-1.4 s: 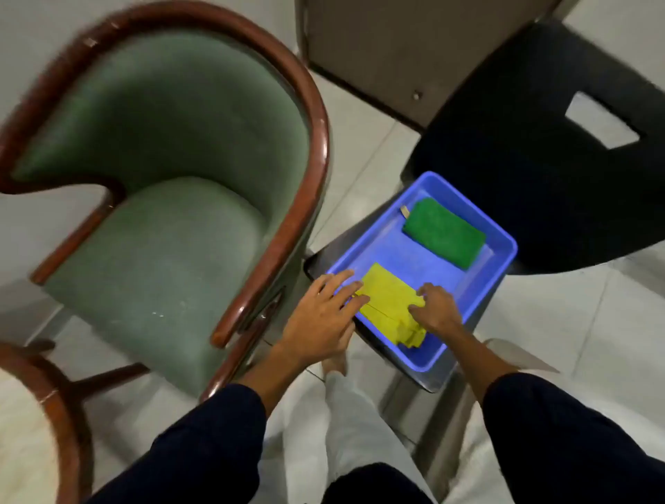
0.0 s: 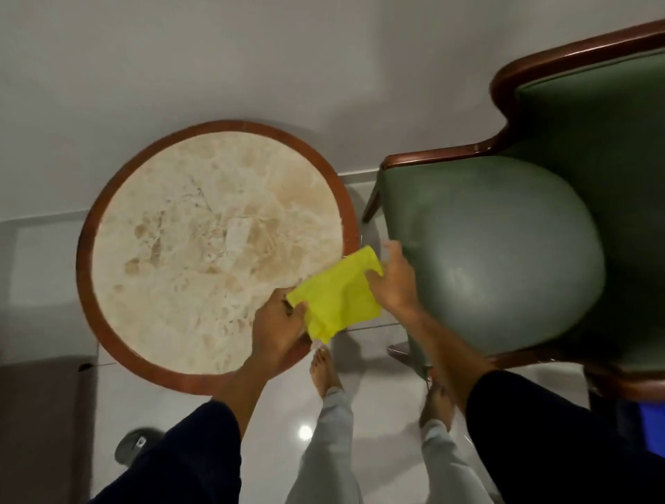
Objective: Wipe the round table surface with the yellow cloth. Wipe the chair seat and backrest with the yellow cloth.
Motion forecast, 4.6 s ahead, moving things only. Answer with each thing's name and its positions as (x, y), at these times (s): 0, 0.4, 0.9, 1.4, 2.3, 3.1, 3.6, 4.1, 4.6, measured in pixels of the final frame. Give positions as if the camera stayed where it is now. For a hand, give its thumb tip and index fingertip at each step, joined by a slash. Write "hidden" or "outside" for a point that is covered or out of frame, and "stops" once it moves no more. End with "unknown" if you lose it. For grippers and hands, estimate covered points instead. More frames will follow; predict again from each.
yellow cloth: (336, 294) (324, 250) (270, 229) (339, 266) (424, 249) (425, 292) (467, 219) (460, 254) outside
left hand: (302, 306)/(293, 294) (260, 257)/(247, 236) (246, 252)/(238, 235) (262, 251)/(247, 237) (382, 219)/(372, 209) (382, 218)/(371, 200) (385, 223)/(373, 210) (451, 254)/(467, 212) outside
right hand: (371, 277)/(384, 248) (314, 228)/(357, 228) (258, 235)/(266, 206) (337, 261)/(344, 242) (406, 273)/(412, 249) (416, 319)/(415, 292) (438, 238)/(452, 219) (469, 274)/(478, 270) outside

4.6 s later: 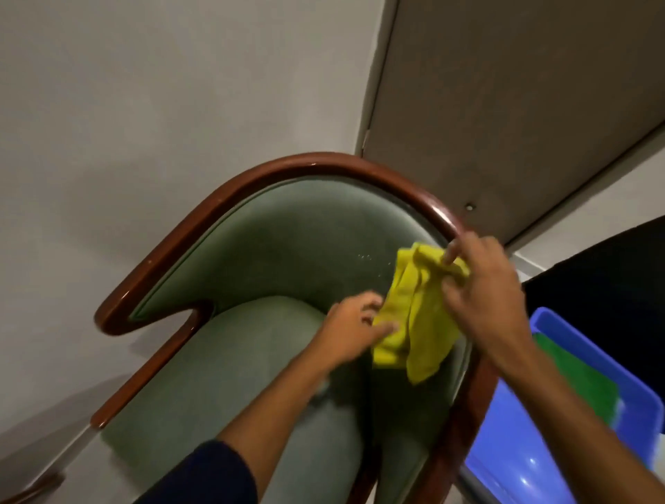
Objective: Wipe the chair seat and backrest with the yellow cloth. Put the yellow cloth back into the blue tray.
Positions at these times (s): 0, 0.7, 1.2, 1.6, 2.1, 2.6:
yellow cloth: (420, 309) (369, 188) (336, 238) (429, 306) outside outside
left hand: (390, 329)/(382, 312) (277, 226)/(231, 180) (276, 227)/(231, 183) (271, 254)/(236, 209) outside outside
right hand: (449, 283)/(450, 256) (355, 185)/(377, 154) (346, 268)/(320, 247) (402, 343)/(407, 306) outside outside

